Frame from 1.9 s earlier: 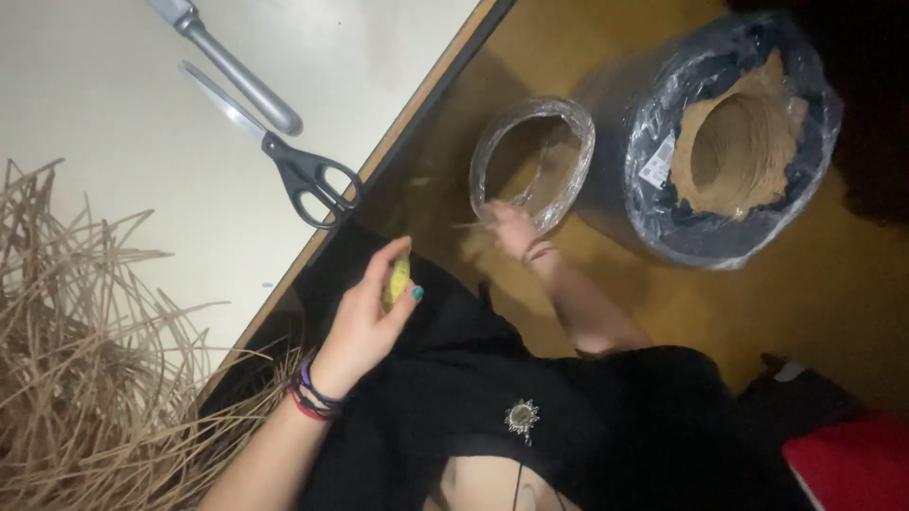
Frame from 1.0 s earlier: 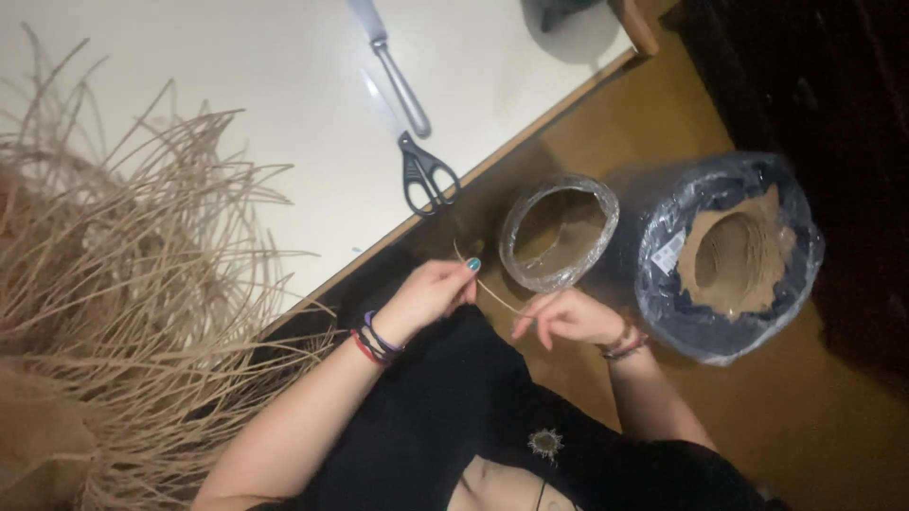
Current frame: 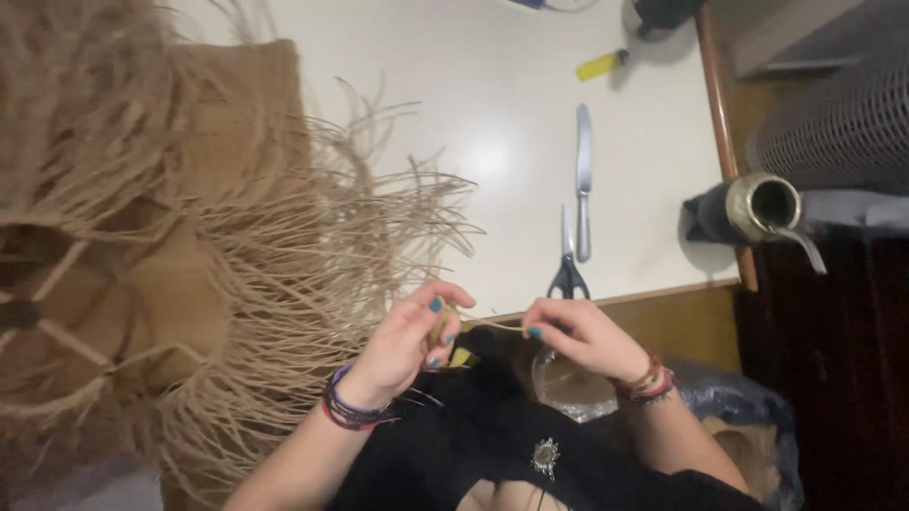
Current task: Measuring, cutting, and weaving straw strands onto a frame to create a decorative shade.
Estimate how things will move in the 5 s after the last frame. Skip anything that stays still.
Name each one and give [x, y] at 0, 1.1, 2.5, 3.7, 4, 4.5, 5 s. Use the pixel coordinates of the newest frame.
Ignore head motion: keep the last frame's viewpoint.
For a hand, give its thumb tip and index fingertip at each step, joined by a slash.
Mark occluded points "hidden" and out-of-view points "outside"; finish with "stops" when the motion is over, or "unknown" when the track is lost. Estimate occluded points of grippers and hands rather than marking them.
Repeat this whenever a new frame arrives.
yellow measuring tape: [454, 353] hidden [432, 505] [388, 466] [391, 461] [366, 419] [294, 457]
tan straw strands: [491, 322] hidden [371, 433] [388, 462] [391, 458] [363, 414] [291, 452]
left hand: [443, 309]/[471, 294] outside outside/[413, 507] [336, 487]/[345, 461] [333, 470]/[339, 450] [203, 442]/[194, 434] outside/[87, 505]
right hand: [532, 327]/[524, 332] [425, 465]/[421, 469] [468, 450]/[460, 466] [440, 461]/[445, 464] [448, 457]/[452, 462] [544, 392]/[511, 380] [474, 397]/[467, 389]

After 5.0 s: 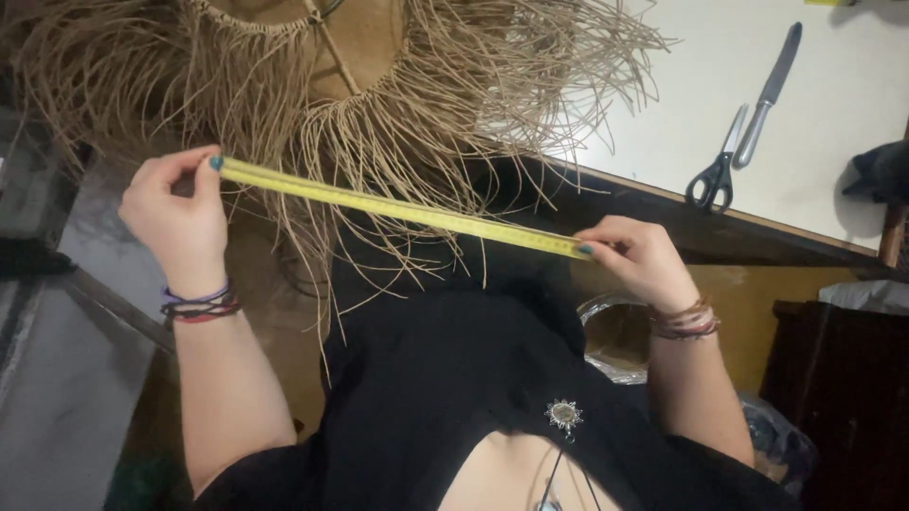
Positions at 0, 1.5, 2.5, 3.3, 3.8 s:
yellow measuring tape: [405, 212] [489, 272] [466, 233] [430, 246] [538, 230]
tan straw strands: [405, 206] hidden [485, 227] [527, 224] [554, 222]
left hand: [206, 160]/[216, 152] [486, 265]/[468, 262] [355, 205]/[351, 215] [551, 255]/[553, 256] [489, 212]/[480, 233]
right hand: [582, 246]/[573, 241] [522, 268]/[522, 288] [624, 257]/[611, 248] [573, 255]/[563, 252] [672, 261]/[649, 235]

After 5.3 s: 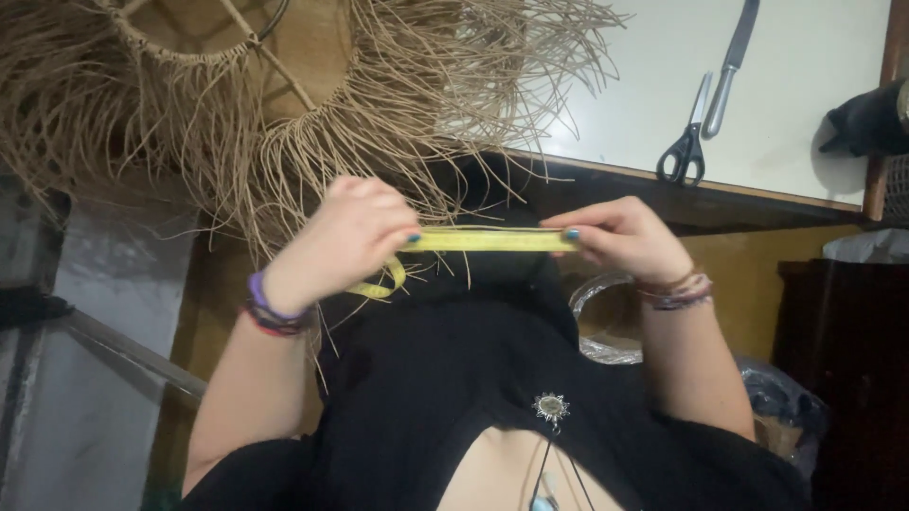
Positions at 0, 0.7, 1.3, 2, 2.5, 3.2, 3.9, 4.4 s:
yellow measuring tape: [462, 241] [472, 255] [472, 262] [458, 260] [459, 253] [454, 247] [455, 250] [462, 232]
tan straw strands: [480, 227] [481, 268] [481, 251] [468, 254] [471, 248] [469, 243] [469, 245] [510, 227]
left hand: [412, 227]/[412, 242] [455, 271]/[456, 205] [402, 255]/[402, 270] [355, 249]/[357, 261] [344, 243]/[347, 256] [322, 236]/[324, 260] [332, 235]/[333, 257] [373, 220]/[371, 218]
right hand: [568, 237]/[547, 234] [533, 265]/[532, 272] [566, 251]/[557, 254] [589, 265]/[578, 266] [604, 261]/[593, 264] [616, 259]/[603, 259] [613, 257]/[606, 260] [630, 251]/[622, 248]

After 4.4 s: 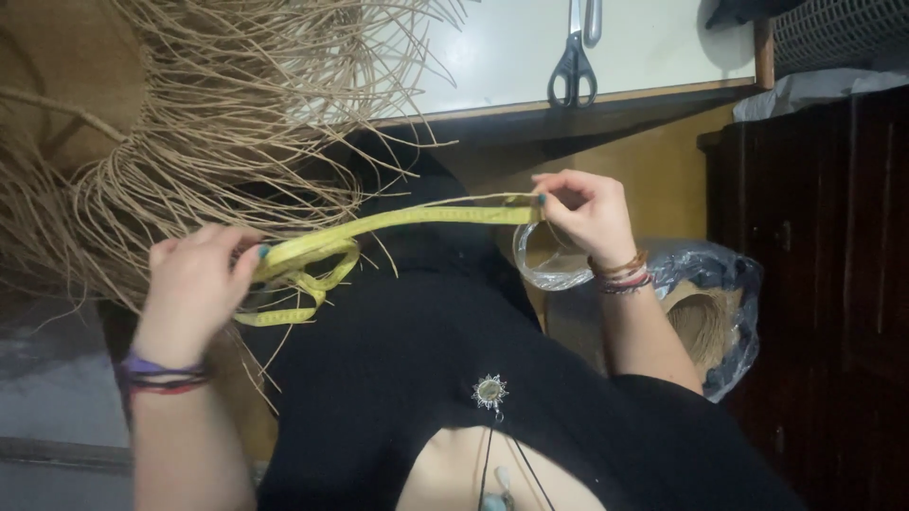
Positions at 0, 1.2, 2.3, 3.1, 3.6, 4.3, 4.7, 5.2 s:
black-handled scissors: [574, 51] [580, 53] [424, 232] [462, 126] [466, 39] [468, 53] stops
tan straw strands: [412, 207] [418, 188] [415, 207] [379, 221] [387, 222] [373, 198] [369, 205] [360, 237]
left hand: [258, 247]/[259, 242] [393, 205]/[401, 221] [397, 229]/[402, 243] [374, 230]/[386, 250] [380, 245]/[390, 265] [355, 184]/[373, 175] [323, 180]/[342, 175] [194, 192]/[71, 159]
right hand: [541, 196]/[533, 194] [569, 97]/[592, 55] [425, 291]/[416, 245] [453, 182]/[461, 122] [475, 78]/[455, 85] [395, 209]/[379, 222] [400, 210]/[391, 228] [418, 228]/[426, 246]

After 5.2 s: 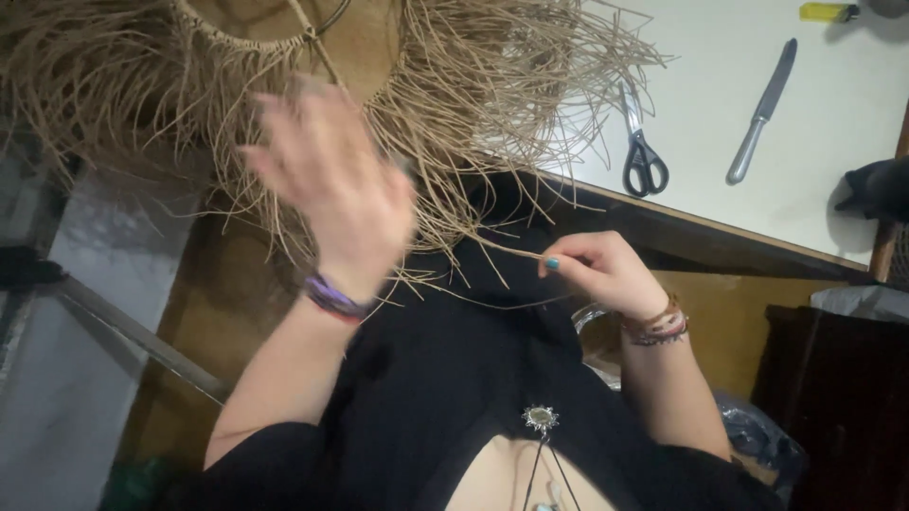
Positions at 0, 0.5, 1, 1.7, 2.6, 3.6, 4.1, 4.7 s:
black-handled scissors: [639, 145] [639, 145] [639, 145] [639, 145] [639, 145] [639, 145] [645, 194] [545, 267]
tan straw strands: [494, 247] [485, 229] [522, 278] [508, 279] [508, 272] [536, 237] [511, 207] [505, 235]
left hand: [410, 158]/[359, 101] [368, 232]/[383, 232] [508, 292]/[518, 252] [508, 295]/[506, 249] [486, 279]/[490, 272] [512, 253]/[517, 264] [485, 218]/[490, 237] [486, 243]/[481, 252]
right hand: [549, 259]/[543, 278] [595, 249]/[584, 261] [521, 274]/[524, 278] [509, 275]/[511, 280] [532, 274]/[527, 275] [587, 210]/[585, 204] [641, 230]/[663, 209] [542, 320]/[519, 277]

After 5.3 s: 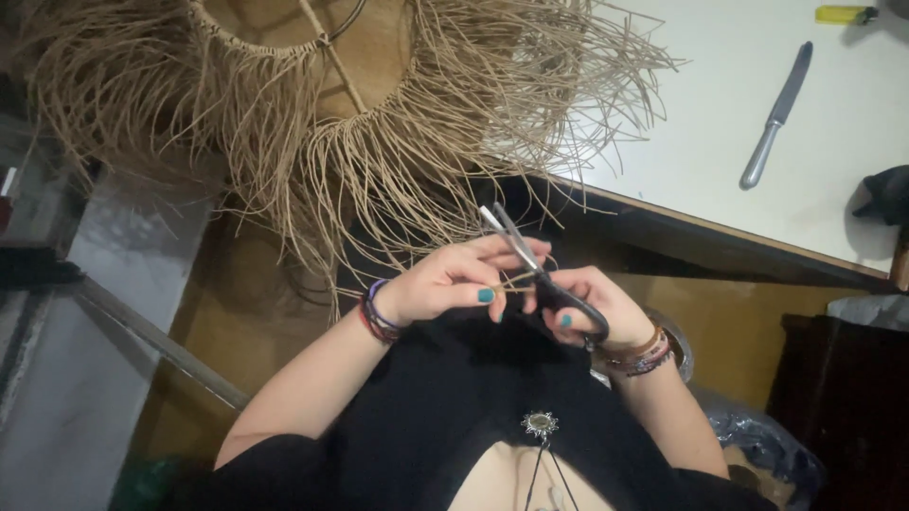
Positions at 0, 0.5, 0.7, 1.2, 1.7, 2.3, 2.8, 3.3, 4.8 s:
black-handled scissors: [543, 280] [656, 147] [641, 148] stops
tan straw strands: [508, 287] [501, 270] [494, 265] [479, 226] [500, 208] [417, 227] [515, 281] [466, 247] [498, 255]
left hand: [494, 293]/[496, 316] [486, 280]/[495, 299] [476, 275]/[486, 297] [473, 202]/[498, 195] [503, 214]/[526, 216] [228, 156]/[260, 148] [499, 280]/[505, 258] [318, 222]/[318, 229] [502, 269]/[506, 232]
right hand: [553, 323]/[536, 313] [662, 178]/[674, 167] [636, 178]/[623, 167] [503, 235]/[492, 229] [503, 232]/[496, 221] [576, 252]/[567, 267] [531, 267]/[526, 274] [562, 261]/[555, 265] [507, 249]/[505, 248]

